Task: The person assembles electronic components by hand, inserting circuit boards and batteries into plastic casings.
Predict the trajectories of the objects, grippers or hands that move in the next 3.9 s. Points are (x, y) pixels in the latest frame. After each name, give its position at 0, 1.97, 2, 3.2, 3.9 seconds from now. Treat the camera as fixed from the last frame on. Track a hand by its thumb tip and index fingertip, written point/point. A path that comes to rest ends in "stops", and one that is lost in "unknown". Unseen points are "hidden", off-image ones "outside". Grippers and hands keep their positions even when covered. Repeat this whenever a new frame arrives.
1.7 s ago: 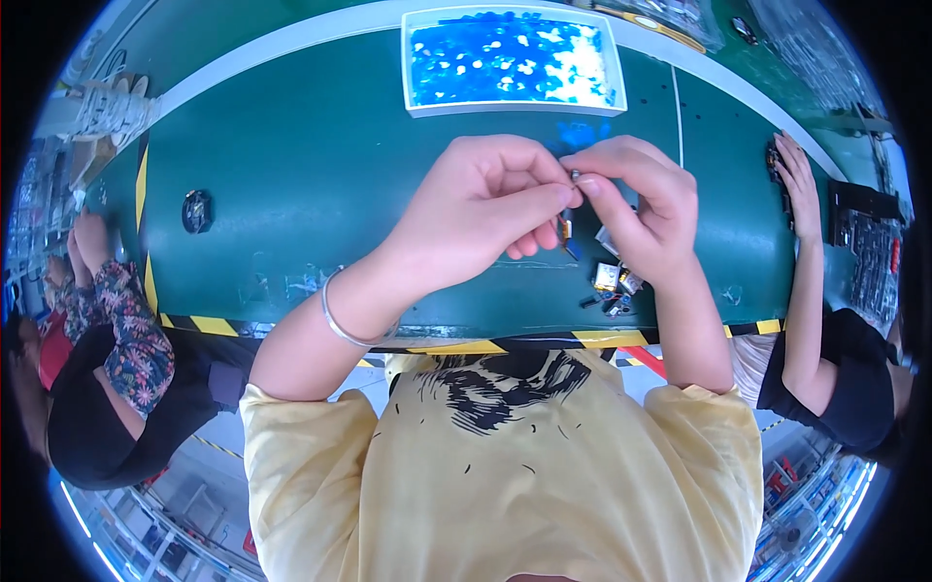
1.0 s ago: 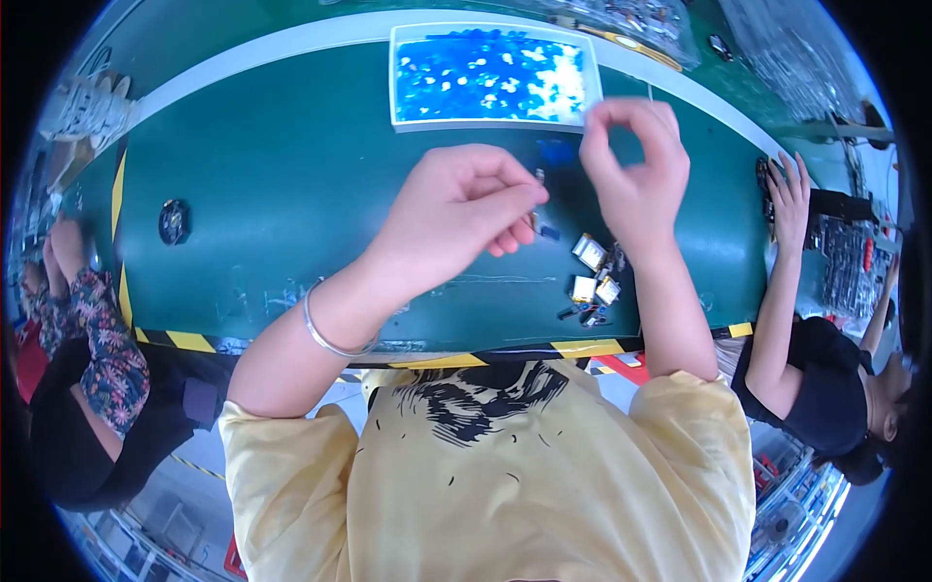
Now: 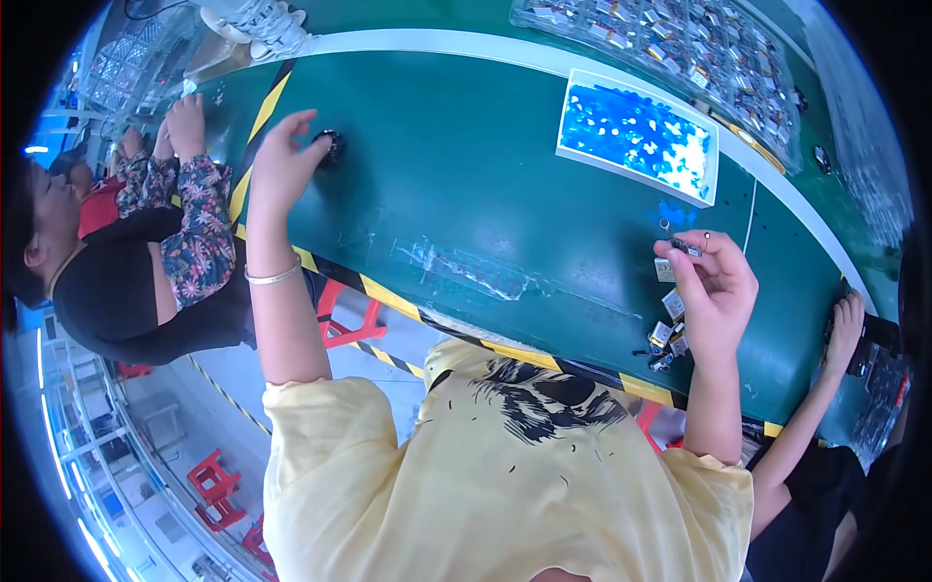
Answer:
black round watch casing: (329, 147) (636, 222) (636, 222) (645, 232) (643, 231)
left hand: (333, 138)/(324, 109) (648, 223)/(656, 218) (649, 223)/(656, 218) (644, 229)/(663, 218) (648, 233)/(663, 225)

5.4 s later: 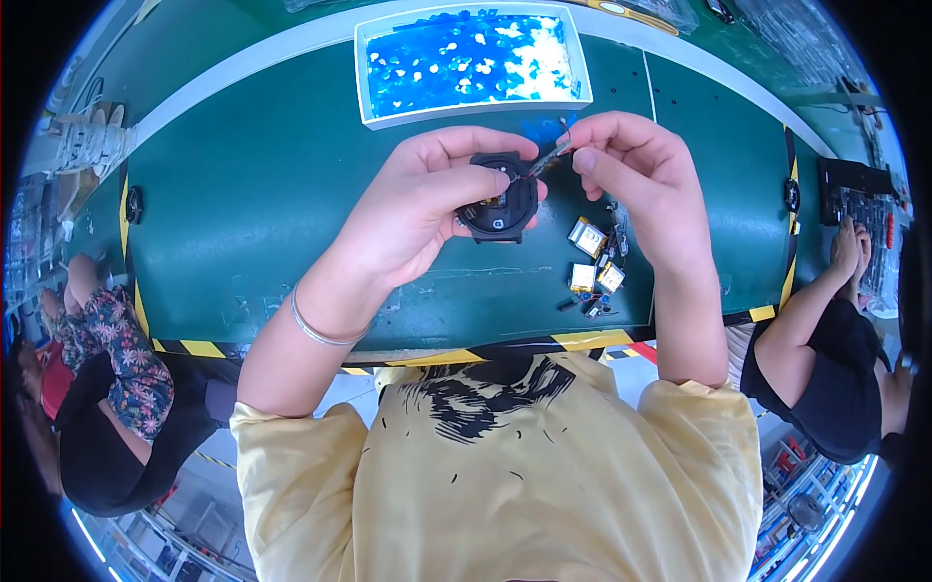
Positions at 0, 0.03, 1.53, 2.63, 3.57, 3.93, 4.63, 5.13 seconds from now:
black round watch casing: (497, 198) (496, 198) (491, 200) (478, 198) (514, 187) (515, 189) (495, 205) (773, 181)
circuit board with wired battery: (549, 157) (549, 157) (492, 136) (476, 128) (542, 138) (542, 137) (542, 162) (777, 207)
left hand: (502, 178)/(528, 146) (503, 179)/(527, 148) (511, 161)/(516, 146) (499, 139)/(507, 146) (518, 185)/(536, 141) (520, 195)/(534, 139) (528, 193)/(544, 178) (559, 292)/(612, 278)
right hand: (578, 156)/(565, 142) (578, 157)/(565, 143) (551, 181)/(546, 174) (541, 178)/(543, 153) (544, 179)/(550, 166) (542, 175)/(547, 165) (538, 175)/(547, 153) (758, 199)/(782, 183)

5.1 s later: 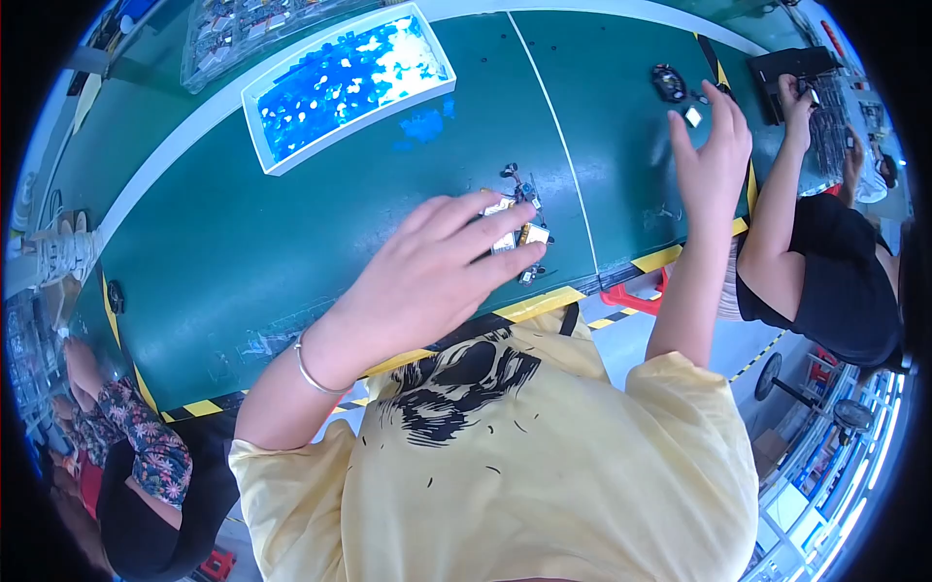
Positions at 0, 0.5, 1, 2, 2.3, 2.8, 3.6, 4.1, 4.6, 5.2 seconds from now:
circuit board with wired battery: (521, 192) (477, 194) (412, 174) (400, 201) (393, 204) (393, 206) (366, 191) (331, 173) (445, 170) (443, 161)
left hand: (484, 269)/(530, 239) (461, 237)/(468, 216) (389, 172)/(390, 133) (402, 184)/(406, 175) (392, 173)/(397, 173) (397, 182)/(399, 179) (363, 158)/(369, 153) (309, 144)/(333, 136) (413, 221)/(395, 91) (118, 283)/(112, 305)
right hand: (681, 113)/(700, 87) (498, 207)/(506, 189) (412, 190)/(427, 176) (410, 163)/(401, 151) (411, 159)/(406, 147) (408, 163)/(402, 148) (413, 145)/(391, 81) (399, 226)/(388, 178) (424, 180)/(440, 145) (468, 161)/(469, 154)

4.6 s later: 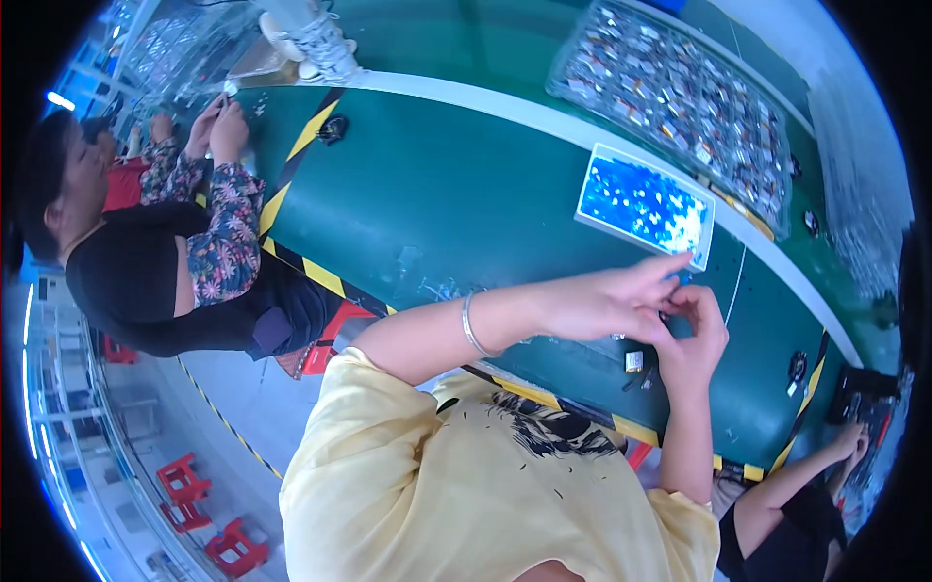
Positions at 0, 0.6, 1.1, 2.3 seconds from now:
black round watch casing: (333, 129) (332, 127) (609, 162) (646, 267)
circuit board with wired battery: (667, 314) (670, 309) (679, 309) (677, 284)
left hand: (661, 333)/(690, 256) (337, 121)/(311, 127) (606, 163)/(612, 154) (660, 273)/(671, 251)
right hand: (650, 309)/(674, 298) (680, 320)/(685, 317) (684, 321)/(690, 319) (681, 297)/(685, 300)

